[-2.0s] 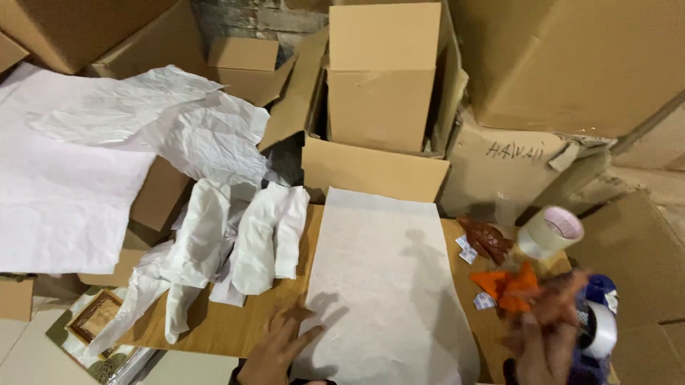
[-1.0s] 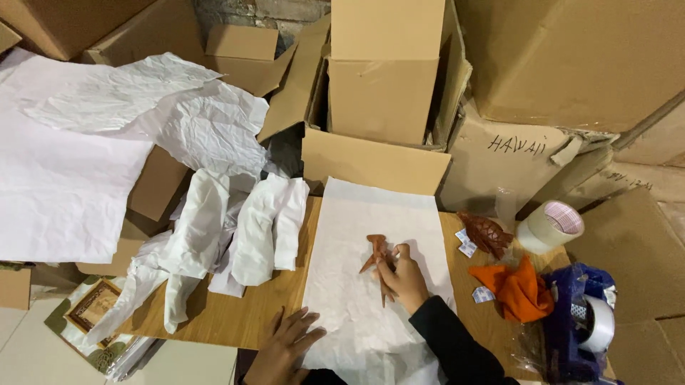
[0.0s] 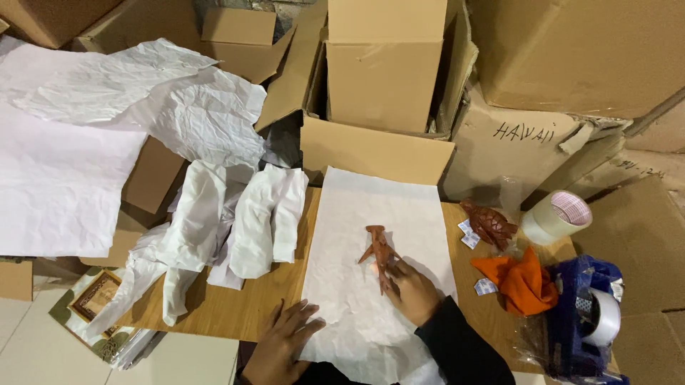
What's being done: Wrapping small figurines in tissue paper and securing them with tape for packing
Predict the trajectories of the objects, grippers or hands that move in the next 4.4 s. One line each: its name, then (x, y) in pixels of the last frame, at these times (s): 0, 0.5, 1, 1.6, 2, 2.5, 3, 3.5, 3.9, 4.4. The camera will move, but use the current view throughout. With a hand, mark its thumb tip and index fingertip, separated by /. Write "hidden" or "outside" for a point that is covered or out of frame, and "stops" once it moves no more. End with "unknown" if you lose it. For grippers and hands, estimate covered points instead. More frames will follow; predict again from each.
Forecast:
small white barcode label: hidden hidden (404, 265) (384, 253) (384, 254) (388, 250) stops
left hand: (306, 363)/(323, 324) (327, 352)/(327, 302) (347, 317)/(353, 283) (374, 267)/(383, 251) (381, 265)/(386, 256) (379, 263)/(387, 256) (382, 265)/(391, 256) (385, 262)/(389, 259) (381, 271)/(390, 257) (376, 269)/(389, 256)
right hand: (385, 284)/(382, 269) (381, 280)/(382, 274) (410, 262)/(407, 252) (388, 247)/(386, 247) (388, 248)/(385, 249) (389, 252)/(390, 250) (394, 246)/(390, 244) (398, 257)/(392, 233) (388, 256)/(398, 230) (391, 250)/(390, 243)

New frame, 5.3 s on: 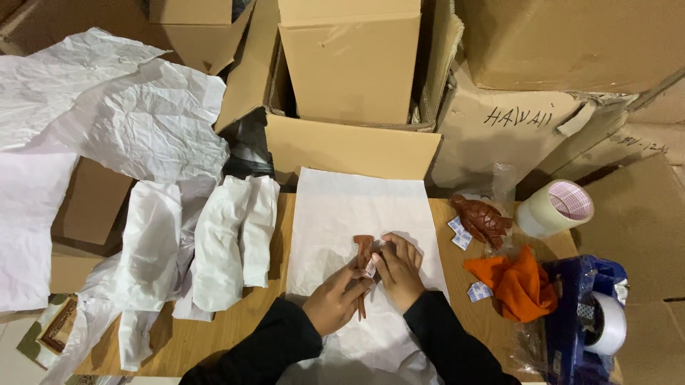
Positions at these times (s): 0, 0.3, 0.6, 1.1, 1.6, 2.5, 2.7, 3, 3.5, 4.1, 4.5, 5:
small white barcode label: (370, 268) (371, 268) (372, 268) (369, 273) (371, 267) (359, 258) (359, 258) (360, 260) (362, 261) (366, 266) (368, 265) (374, 262)
left hand: (360, 291)/(371, 280) (358, 291)/(372, 282) (359, 291)/(373, 282) (362, 289)/(372, 280) (361, 287)/(369, 281) (354, 281)/(357, 268) (353, 282)/(358, 268) (357, 282)/(359, 271) (359, 282)/(360, 273) (359, 284)/(365, 276) (365, 288)/(371, 272) (363, 284)/(376, 272)
right hand: (377, 257)/(377, 254) (382, 254)/(376, 248) (383, 251)/(380, 248) (374, 264)/(373, 262) (373, 270)/(377, 263) (365, 271)/(360, 258) (364, 273)/(359, 261) (365, 272)/(363, 257) (365, 274)/(367, 250) (386, 266)/(380, 256) (381, 259)/(379, 259) (547, 321)/(533, 318)

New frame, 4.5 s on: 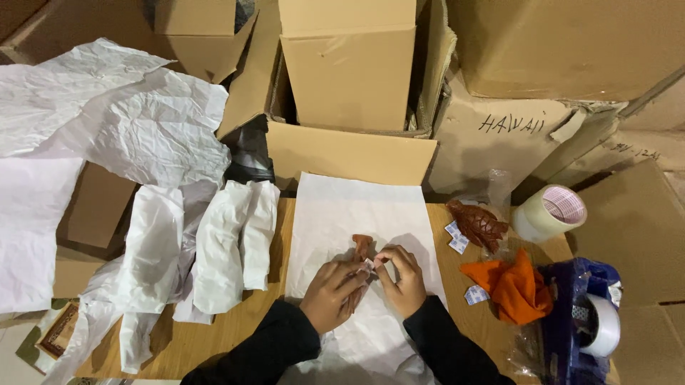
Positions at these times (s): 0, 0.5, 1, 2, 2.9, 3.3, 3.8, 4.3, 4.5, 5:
small piece of clear tape: hidden hidden hidden hidden hidden hidden outside (535, 339) (415, 294) (378, 270)
right hand: (379, 260)/(377, 261) (541, 319)/(527, 316) (635, 374)/(608, 374) outside outside outside outside (519, 359)/(514, 353) (447, 308)/(426, 286) (381, 268)/(380, 261)

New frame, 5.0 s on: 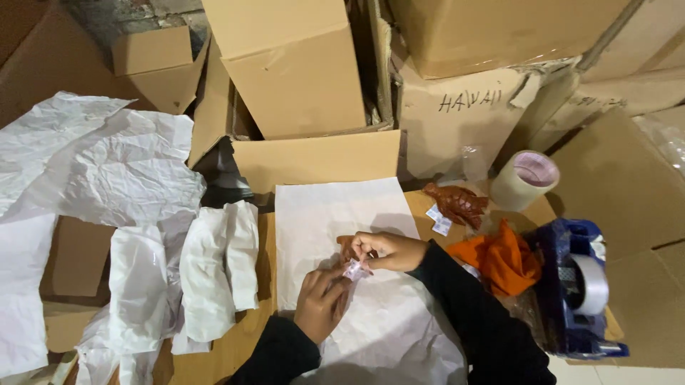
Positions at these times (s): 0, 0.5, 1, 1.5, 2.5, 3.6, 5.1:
left hand: (342, 289)/(350, 281) (346, 285)/(349, 281) (345, 285)/(350, 273) (343, 284)/(352, 275) (349, 282)/(349, 264) (337, 286)/(347, 277) (342, 283)/(351, 270)
right hand: (364, 265)/(361, 258) (362, 259)/(365, 257) (361, 260)/(361, 259) (359, 261)/(357, 251) (371, 290)/(374, 291) (354, 268)/(360, 265) (362, 269)/(367, 267)

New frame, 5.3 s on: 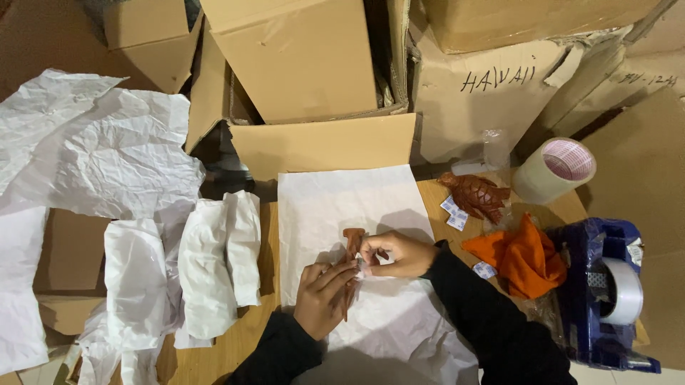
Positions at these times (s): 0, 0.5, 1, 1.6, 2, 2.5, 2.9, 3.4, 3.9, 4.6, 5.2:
brown wooden hammerhead shark figurine: (352, 260) (351, 259) (351, 259) (352, 258) (351, 259) (351, 258) (352, 255) (351, 256) (355, 260) (339, 260) (323, 250)
small white barcode label: (361, 266) (360, 266) (359, 266) (359, 265) (359, 266) (359, 265) (360, 260) (358, 256) (358, 263) (346, 254) (337, 251)
left hand: (345, 284)/(357, 270) (353, 280)/(357, 269) (355, 280)/(359, 269) (346, 284)/(361, 272) (350, 283)/(357, 274) (352, 281)/(358, 274) (349, 284)/(359, 276) (355, 284)/(358, 269) (348, 282)/(357, 273) (337, 270)/(338, 247) (319, 256)/(318, 250)
right hand: (364, 270)/(371, 265) (360, 273)/(369, 263) (358, 273)/(369, 263) (361, 270)/(370, 262) (359, 256)/(362, 258) (359, 258)/(359, 246) (364, 244)/(368, 241) (361, 256)/(363, 243) (362, 266)/(356, 247) (356, 246)/(360, 247) (350, 249)/(356, 244)

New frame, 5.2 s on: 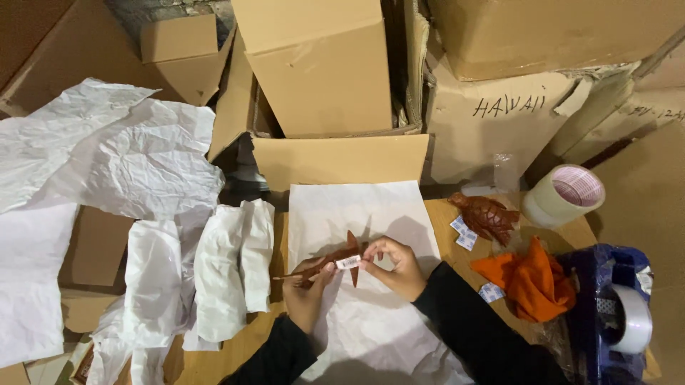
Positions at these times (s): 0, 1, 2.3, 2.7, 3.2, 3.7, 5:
brown wooden hammerhead shark figurine: (334, 261) (335, 264) (336, 273) (337, 277) (332, 272) stops
small white barcode label: (348, 262) (347, 261) (346, 269) (347, 276) (345, 277) (338, 279) (337, 277)
left hand: (330, 266)/(329, 261) (339, 270)/(324, 268) (342, 276)/(331, 266) (348, 282)/(335, 267) (343, 277)/(333, 272) (338, 273)/(328, 287) (319, 268)/(327, 265)
right hand: (361, 261)/(367, 257) (355, 261)/(359, 250) (355, 274)/(362, 273) (351, 280)/(351, 277) (352, 276)/(352, 283) (349, 277)/(336, 270) (356, 276)/(344, 263)

